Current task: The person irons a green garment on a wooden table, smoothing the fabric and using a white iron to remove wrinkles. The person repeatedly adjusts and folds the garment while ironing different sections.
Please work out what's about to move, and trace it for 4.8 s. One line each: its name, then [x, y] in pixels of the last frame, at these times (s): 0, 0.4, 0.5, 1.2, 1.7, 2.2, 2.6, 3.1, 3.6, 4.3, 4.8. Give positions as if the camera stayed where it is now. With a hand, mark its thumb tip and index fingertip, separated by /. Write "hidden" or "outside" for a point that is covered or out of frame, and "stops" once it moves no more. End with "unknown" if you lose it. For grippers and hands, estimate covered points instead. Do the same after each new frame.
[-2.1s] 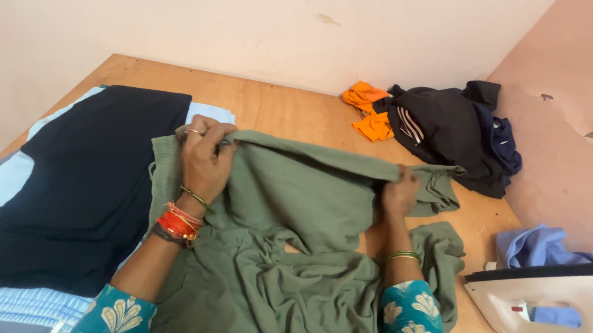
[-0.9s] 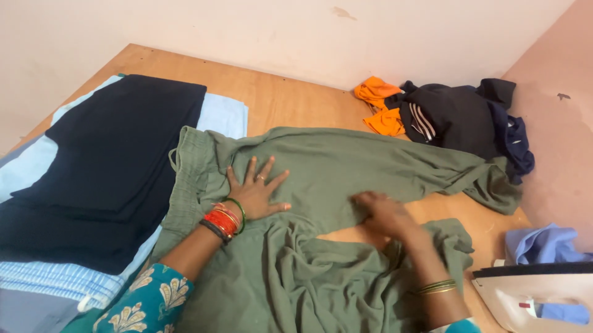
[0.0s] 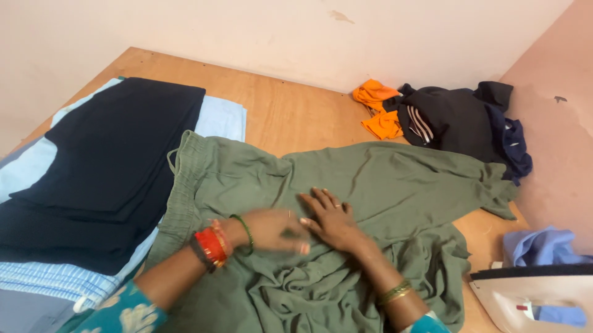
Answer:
olive green drawstring pants: [310, 231] [311, 229] [312, 230] [314, 233] [295, 232] [300, 225] [304, 227] [289, 234] [290, 244] [282, 223] [301, 225]
white clothes iron: [536, 298] [536, 298] [536, 298] [544, 279] [349, 216] [334, 186] [387, 188] [396, 199] [344, 219] [315, 196] [373, 209]
left hand: [301, 253]/[299, 241] [272, 192]/[262, 167] [273, 192]/[262, 167] [288, 204]/[277, 176] [275, 180]/[263, 156] [286, 198]/[274, 167] [280, 195]/[272, 174] [236, 187]/[240, 179] [295, 218]/[290, 220] [272, 164]/[271, 148] [276, 165]/[270, 147]
right hand: [303, 223]/[304, 196] [358, 194]/[367, 179] [367, 197]/[377, 183] [527, 289]/[573, 287] [354, 213]/[349, 176] [330, 166]/[322, 141] [384, 169]/[379, 145] [394, 179]/[390, 151] [340, 201]/[329, 167] [315, 174]/[303, 149] [374, 189]/[365, 163]

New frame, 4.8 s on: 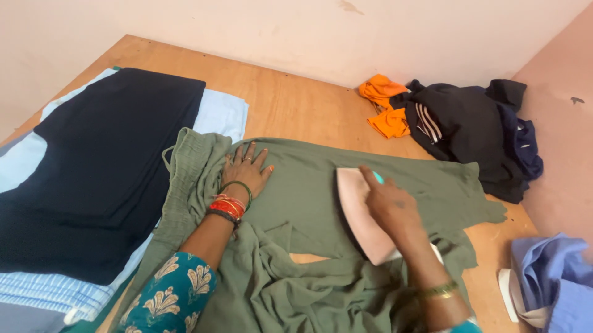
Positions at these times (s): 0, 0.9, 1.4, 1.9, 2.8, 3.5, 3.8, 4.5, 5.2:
olive green drawstring pants: [296, 231] [278, 245] [291, 234] [272, 238] [280, 241] [278, 268] [285, 269] [280, 239] [281, 282]
white clothes iron: [372, 215] [325, 224] [359, 209] [423, 231] [326, 184] [434, 245] [427, 234] [338, 189] [443, 222]
left hand: [272, 168]/[265, 148] [298, 183]/[285, 159] [292, 191]/[289, 173] [245, 182]/[249, 174] [279, 194]/[272, 171] [303, 237]/[307, 215] [323, 242]/[308, 240] [303, 233]/[288, 174] [326, 277]/[315, 276]
right hand: [375, 195]/[366, 168] [323, 201]/[313, 170] [357, 183]/[351, 158] [424, 209]/[423, 176] [324, 162]/[315, 137] [437, 224]/[436, 190] [430, 215]/[434, 177] [341, 163]/[333, 142] [449, 204]/[453, 171]

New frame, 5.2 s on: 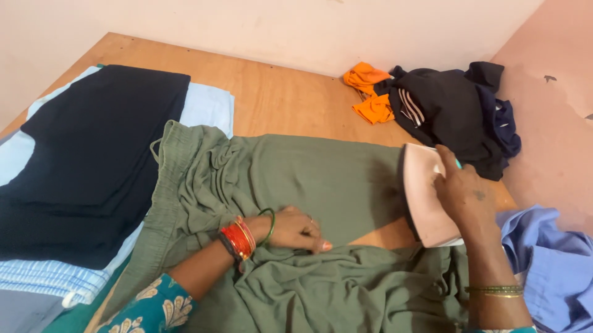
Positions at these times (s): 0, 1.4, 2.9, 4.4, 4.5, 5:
olive green drawstring pants: [283, 254] [290, 223] [264, 243] [272, 201] [288, 224] [271, 216]
white clothes iron: [433, 196] [385, 187] [370, 187] [497, 187] [516, 209] [533, 259]
left hand: [324, 248]/[314, 249] [272, 183]/[276, 161] [302, 230]/[294, 228] [291, 249]/[299, 250] [271, 218]/[275, 218] [313, 277]/[320, 257]
right hand: [438, 178]/[442, 147] [388, 171]/[385, 141] [375, 170]/[372, 140] [516, 199]/[539, 193] [536, 221]/[553, 221] [530, 274]/[577, 287]

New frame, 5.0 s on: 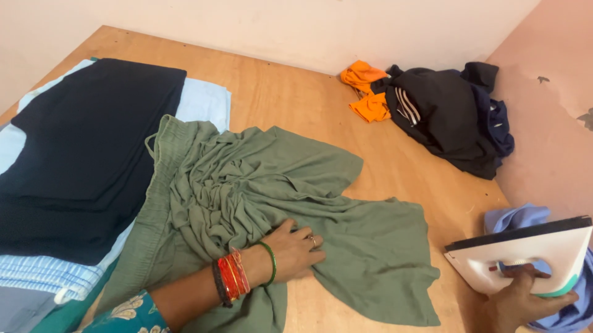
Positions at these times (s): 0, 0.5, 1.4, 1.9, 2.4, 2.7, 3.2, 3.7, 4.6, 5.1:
olive green drawstring pants: [264, 217] [255, 215] [297, 169] [257, 228] [263, 223] [262, 222] [257, 219] [261, 219] [233, 233] [246, 215]
white clothes iron: [524, 259] [505, 257] stops
left hand: [306, 279]/[314, 258] [319, 252]/[307, 240] [265, 91]/[255, 77] [255, 203]/[261, 196] [244, 151]/[238, 146] [269, 158]/[265, 143] [322, 147]/[328, 141] [317, 140]/[325, 146] [262, 229]/[270, 226] [303, 184]/[304, 175]
right hand: [521, 274]/[567, 286] [439, 282]/[461, 267] [498, 170]/[491, 174] [336, 211]/[326, 205] [364, 185]/[371, 176] [362, 179]/[363, 172] [348, 164]/[350, 152] [335, 165]/[334, 152] [320, 178]/[323, 172] [323, 167]/[322, 148]

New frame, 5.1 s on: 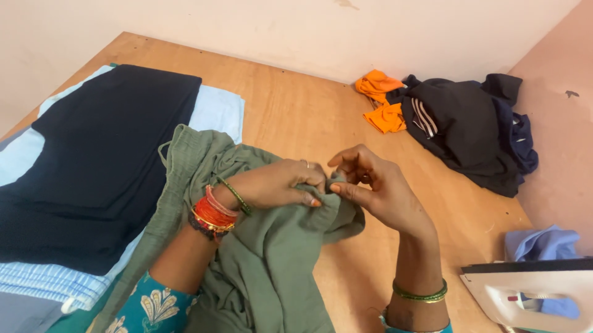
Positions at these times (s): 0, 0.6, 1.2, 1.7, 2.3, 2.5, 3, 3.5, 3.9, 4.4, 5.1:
olive green drawstring pants: [255, 236] [263, 232] [263, 232] [272, 236] [277, 242] [277, 242] [305, 238] [310, 234] [282, 244] [337, 248] [314, 215]
left hand: [315, 205]/[316, 194] [311, 201]/[311, 195] [316, 195]/[318, 186] [343, 194]/[348, 184] [349, 178]/[348, 173] [349, 178]/[349, 172] [332, 216]/[312, 193] [315, 174]/[318, 166] [323, 174]/[333, 164] [354, 226]/[359, 218] [302, 184]/[302, 175]
right hand: [337, 186]/[335, 165] [348, 160]/[349, 153] [387, 181]/[393, 169] [374, 187]/[375, 156] [361, 188]/[355, 156] [356, 181]/[355, 166] [536, 165]/[543, 156] [523, 157]/[544, 148] [329, 191]/[329, 154] [486, 149]/[491, 145] [479, 154]/[483, 156]

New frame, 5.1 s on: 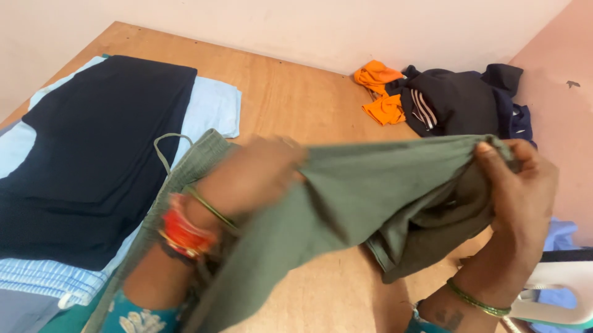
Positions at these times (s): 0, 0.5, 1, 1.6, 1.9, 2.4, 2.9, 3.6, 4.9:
olive green drawstring pants: [310, 213] [267, 247] [329, 241] [355, 234] [352, 221] [363, 218] [278, 210] [282, 176] [370, 130]
left hand: [297, 181]/[297, 172] [291, 178]/[300, 168] [325, 205]/[354, 177] [318, 187]/[340, 166] [360, 312]/[343, 284] [315, 241]/[321, 220] [139, 81]/[138, 64] [94, 48]/[87, 37] [291, 102]/[293, 99]
right hand: [480, 148]/[483, 150] [300, 199]/[293, 151] [444, 168]/[434, 150] [446, 159]/[440, 146] [438, 159]/[433, 149] [452, 167]/[444, 151] [384, 263]/[373, 196] [434, 180]/[425, 164] [433, 162]/[417, 133]

